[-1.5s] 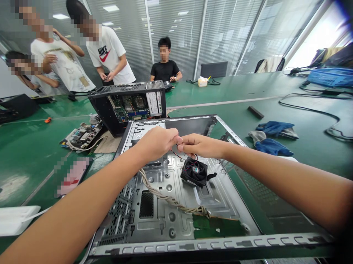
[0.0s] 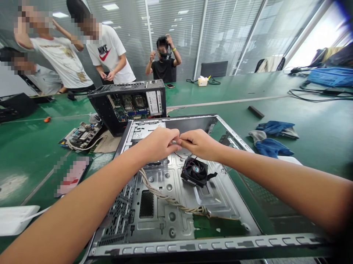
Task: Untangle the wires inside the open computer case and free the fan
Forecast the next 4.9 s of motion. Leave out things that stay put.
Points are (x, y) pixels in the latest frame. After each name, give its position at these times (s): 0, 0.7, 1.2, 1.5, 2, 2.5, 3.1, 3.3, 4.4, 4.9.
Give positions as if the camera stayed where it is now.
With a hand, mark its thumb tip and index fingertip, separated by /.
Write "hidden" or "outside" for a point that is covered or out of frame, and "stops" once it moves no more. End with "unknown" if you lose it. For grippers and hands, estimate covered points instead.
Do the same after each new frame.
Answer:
left hand: (179, 146)/(175, 146) (172, 142)/(169, 146) (171, 145)/(169, 147) (173, 142)/(168, 144) (173, 143)/(169, 145) (173, 145)/(169, 147) stops
right hand: (179, 142)/(188, 148) (183, 147)/(184, 150) stops

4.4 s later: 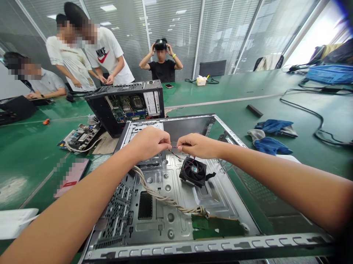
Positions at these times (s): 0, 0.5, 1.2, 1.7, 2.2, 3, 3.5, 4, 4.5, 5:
left hand: (170, 147)/(167, 149) (170, 147)/(167, 149) (170, 148)/(166, 150) (170, 148)/(166, 150) (170, 147)/(167, 149) (168, 148)/(166, 151) (169, 148)/(164, 151) (167, 152)/(167, 156) (167, 153)/(167, 157) (171, 155)/(170, 156)

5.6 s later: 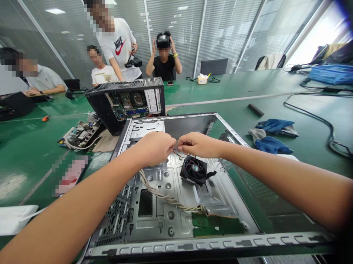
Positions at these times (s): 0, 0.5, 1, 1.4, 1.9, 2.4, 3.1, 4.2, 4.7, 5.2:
left hand: (171, 149)/(169, 153) (171, 149)/(171, 152) (164, 144)/(166, 148) (164, 148)/(166, 151) (166, 152)/(168, 155) (173, 150)/(172, 151) stops
right hand: (181, 150)/(182, 153) (179, 151)/(180, 154) (178, 150)/(180, 155) (180, 155)/(182, 161) (179, 157)/(183, 160) (178, 153)/(182, 157) (177, 155)/(176, 159) (179, 158)/(179, 160) (180, 155)/(180, 159) (180, 157)/(177, 159)

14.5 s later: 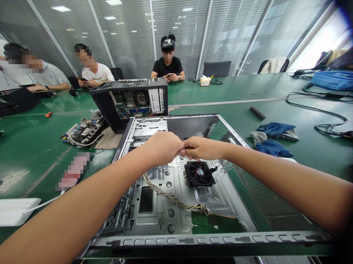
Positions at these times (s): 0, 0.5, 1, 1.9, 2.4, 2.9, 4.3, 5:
left hand: (179, 151)/(174, 153) (178, 152)/(173, 155) (173, 151)/(173, 153) (175, 151)/(172, 153) (173, 151)/(173, 152) (175, 150)/(173, 151) (170, 151)/(172, 153) (176, 151)/(176, 151)

